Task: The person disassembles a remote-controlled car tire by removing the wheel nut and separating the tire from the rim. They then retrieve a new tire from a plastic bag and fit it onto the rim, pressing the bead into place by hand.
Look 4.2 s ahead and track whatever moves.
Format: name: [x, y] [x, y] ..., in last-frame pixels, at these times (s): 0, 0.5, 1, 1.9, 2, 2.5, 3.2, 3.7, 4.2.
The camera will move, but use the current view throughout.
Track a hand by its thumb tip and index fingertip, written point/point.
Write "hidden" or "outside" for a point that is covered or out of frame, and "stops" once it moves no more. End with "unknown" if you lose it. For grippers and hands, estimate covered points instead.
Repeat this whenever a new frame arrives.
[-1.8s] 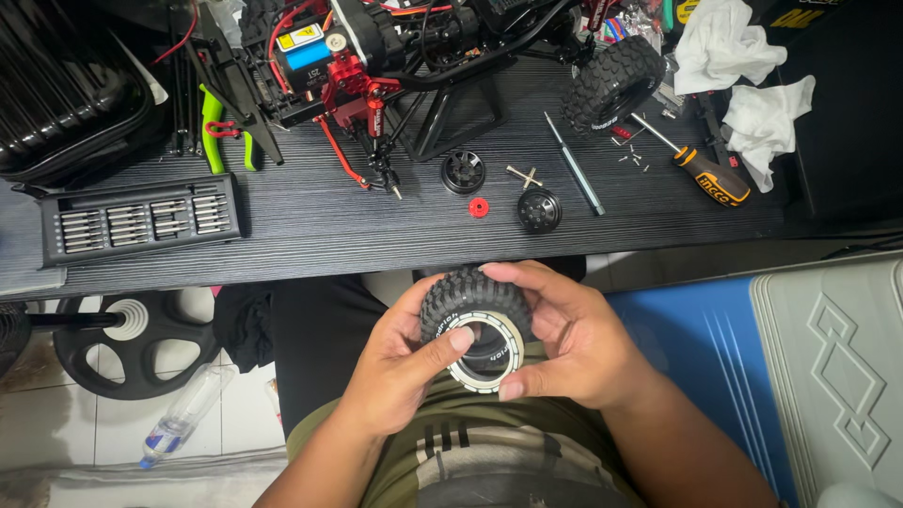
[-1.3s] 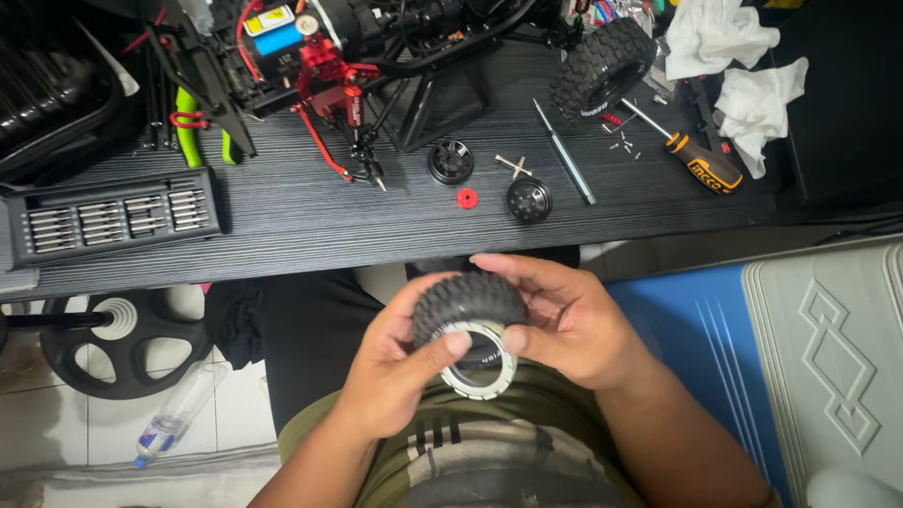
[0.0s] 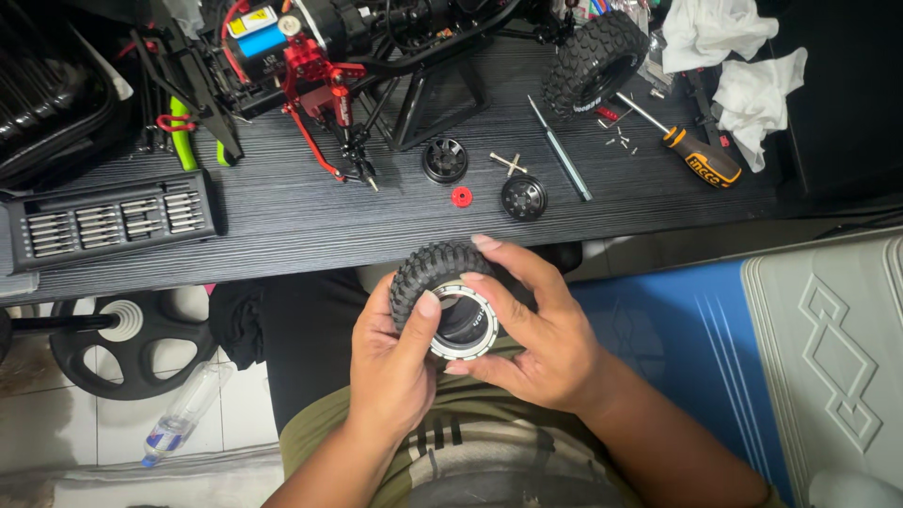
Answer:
black knobby rubber tire: [446, 294] [456, 298] [467, 311] [473, 296] [470, 297] [480, 303] [464, 321] [464, 321] [463, 336]
silver inner wheel ring with cream band: [460, 320] [472, 340] [480, 344] [477, 308] [474, 307] [481, 319] [461, 346] [458, 345] [462, 361]
left hand: [427, 297]/[435, 270] [443, 317]/[443, 280] [460, 325]/[451, 292] [486, 337]/[459, 277] [483, 334]/[455, 274] [473, 350]/[452, 271] [495, 364]/[458, 298] [495, 362]/[462, 292] [471, 384]/[458, 273]
right hand: [455, 369]/[469, 277] [505, 352]/[487, 249] [511, 325]/[495, 256] [508, 325]/[500, 246] [505, 320]/[500, 247] [520, 331]/[504, 259] [502, 345]/[485, 299] [501, 350]/[493, 298] [480, 400]/[461, 289]

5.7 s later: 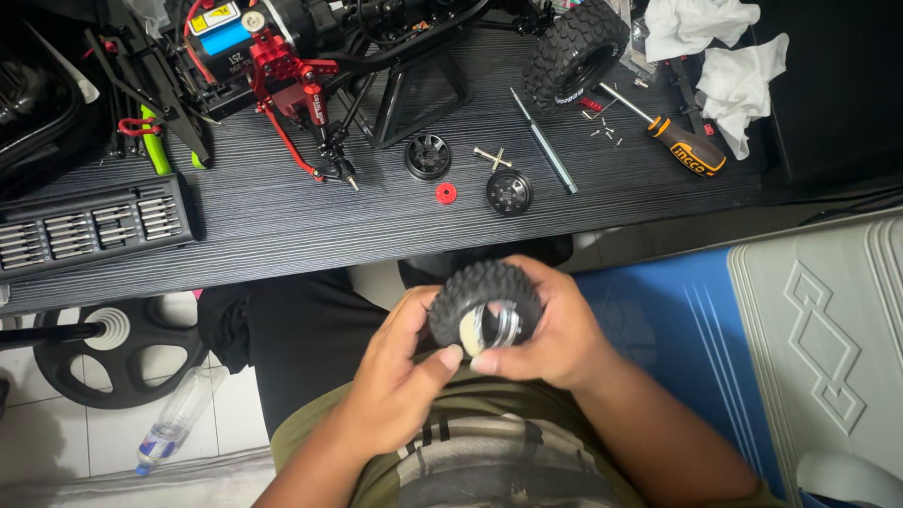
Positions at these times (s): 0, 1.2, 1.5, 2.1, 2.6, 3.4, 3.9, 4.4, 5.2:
black knobby rubber tire: [484, 308] [488, 322] [487, 325] [496, 362] [450, 315] [459, 322] [457, 314] [465, 334] [473, 328]
silver inner wheel ring with cream band: [488, 329] [493, 337] [490, 338] [492, 341] [458, 321] [469, 332] [467, 326] [470, 331] [476, 341]
left hand: [454, 352]/[457, 307] [463, 340]/[454, 333] [461, 344]/[453, 337] [495, 411]/[483, 347] [431, 316]/[436, 290] [487, 342]/[464, 317] [486, 322]/[456, 313] [477, 348]/[445, 305] [450, 370]/[460, 310]
right hand: [483, 365]/[475, 295] [478, 350]/[482, 274] [473, 356]/[476, 277] [502, 353]/[518, 346] [520, 310]/[527, 249] [489, 312]/[478, 272] [500, 300]/[490, 270] [481, 357]/[483, 276] [510, 380]/[533, 252]

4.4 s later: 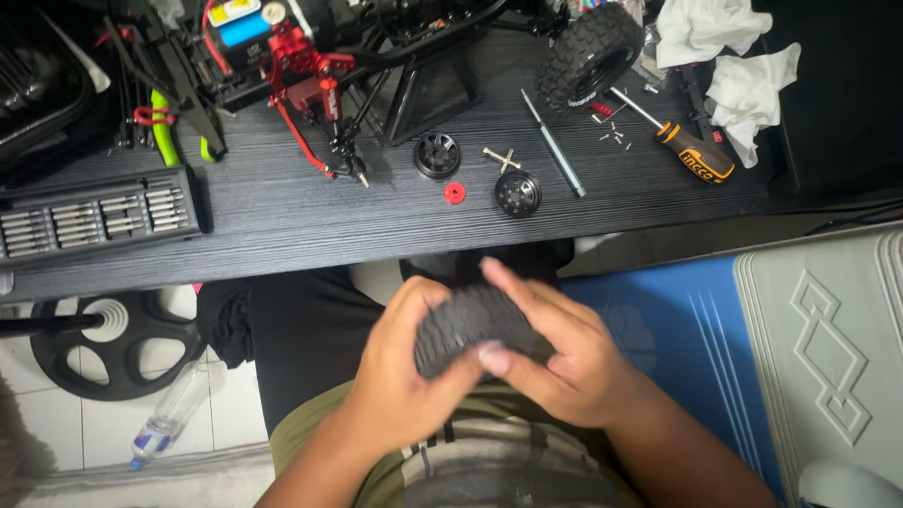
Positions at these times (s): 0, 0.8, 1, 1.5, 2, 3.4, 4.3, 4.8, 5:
black knobby rubber tire: [473, 330] [481, 325] [489, 331] [487, 338] [488, 330] [462, 349] [459, 333] [453, 328] [473, 293]
silver inner wheel ring with cream band: [477, 328] [483, 338] [495, 347] [495, 345] [496, 338] [463, 352] [463, 335] [459, 330] [471, 300]
left hand: [484, 345]/[452, 302] [458, 366]/[467, 306] [472, 377]/[475, 318] [465, 355]/[455, 330] [477, 359]/[469, 320] [473, 352]/[472, 338] [476, 328]/[464, 311] [457, 313]/[447, 288] [467, 327]/[450, 276]
right hand: [488, 354]/[492, 273] [518, 377]/[544, 250] [491, 368]/[481, 281] [489, 358]/[474, 292] [495, 352]/[479, 290] [482, 324]/[483, 308] [486, 315]/[484, 286] [489, 326]/[476, 279] [494, 307]/[496, 252]

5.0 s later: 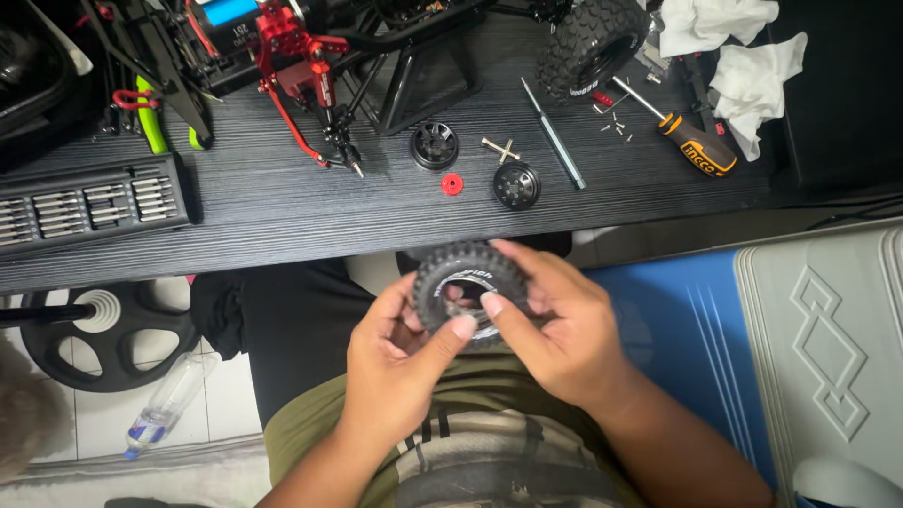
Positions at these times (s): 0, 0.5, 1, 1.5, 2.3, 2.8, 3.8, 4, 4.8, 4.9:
black knobby rubber tire: [470, 291] [483, 315] [475, 317] [441, 309] [443, 308] [448, 309] [448, 317] [448, 315] [457, 324] [447, 322]
silver inner wheel ring with cream band: [467, 298] [465, 318] [464, 339] [450, 316] [453, 320] [455, 315] [448, 330] [443, 329] [446, 341] [435, 337]
left hand: [463, 325]/[447, 274] [463, 341]/[455, 276] [446, 342]/[444, 280] [450, 300]/[428, 268] [466, 305]/[432, 287] [474, 313]/[440, 284] [428, 334]/[429, 257] [420, 336]/[433, 263] [412, 314]/[441, 287] [407, 314]/[433, 290]
right hand: [491, 306]/[493, 249] [484, 333]/[485, 278] [481, 336]/[479, 289] [484, 333]/[470, 269] [494, 316]/[477, 269] [486, 296]/[475, 271] [503, 332]/[504, 300] [490, 377]/[492, 279] [486, 369]/[506, 281] [469, 385]/[499, 282]

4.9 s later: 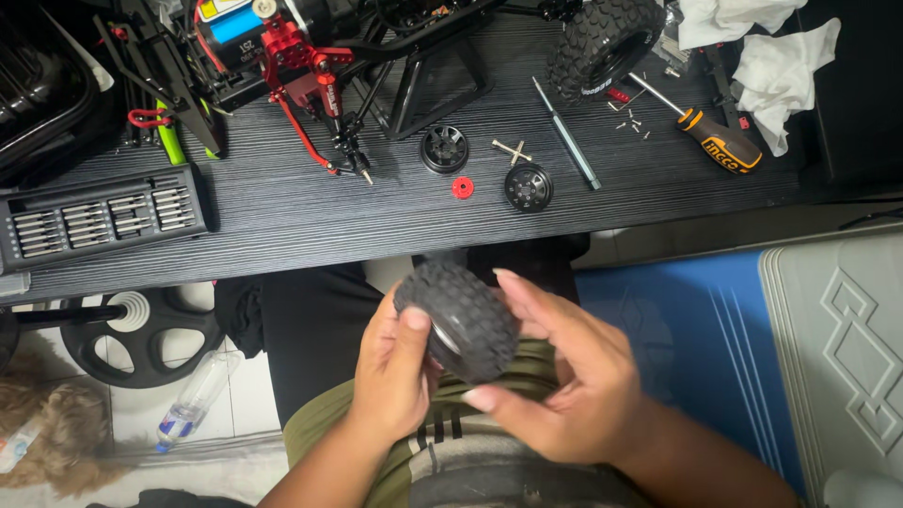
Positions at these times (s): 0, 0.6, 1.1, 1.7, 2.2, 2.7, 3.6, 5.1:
black knobby rubber tire: [457, 320] [468, 307] [485, 309] [490, 309] [499, 295] [469, 321] [466, 335] [471, 281]
silver inner wheel ring with cream band: [446, 336] [472, 327] hidden hidden hidden [475, 325] [463, 327] [471, 281]
left hand: [418, 312]/[443, 288] [455, 345]/[434, 298] [495, 373]/[446, 283] [479, 345]/[460, 271] [484, 347]/[448, 266] [446, 304]/[449, 300] [436, 279]/[457, 297] [434, 293]/[462, 275]
right hand: [480, 383]/[509, 280] [508, 331]/[498, 274] [526, 317]/[503, 263] [527, 327]/[512, 274] [543, 316]/[520, 255] [515, 297]/[488, 281] [509, 285]/[479, 303] [510, 306]/[503, 222]

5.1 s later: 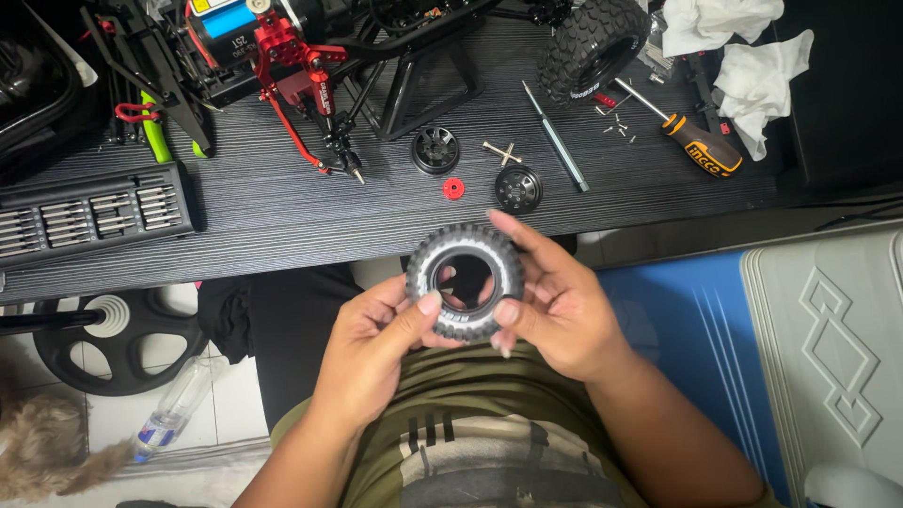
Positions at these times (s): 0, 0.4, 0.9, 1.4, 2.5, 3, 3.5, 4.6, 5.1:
black knobby rubber tire: [464, 282] [479, 304] [478, 303] [493, 306] [482, 296] [442, 297] [454, 304] [449, 310] [429, 290]
silver inner wheel ring with cream band: [464, 282] [476, 301] [476, 302] [493, 300] [482, 296] [438, 296] [454, 297] [445, 312] [431, 295]
left hand: [427, 293]/[455, 277] [430, 293]/[469, 282] [431, 295]/[451, 257] [479, 358]/[458, 270] [389, 282]/[445, 215] [338, 289]/[425, 242] [356, 280]/[436, 236] [384, 289]/[430, 239] [417, 296]/[409, 219]
right hand: [502, 307]/[496, 225] [459, 383]/[482, 238] [458, 379]/[491, 238] [482, 391]/[485, 253] [441, 349]/[494, 233] [428, 375]/[457, 226] [422, 389]/[489, 220] [420, 361]/[463, 237] [415, 349]/[441, 227]

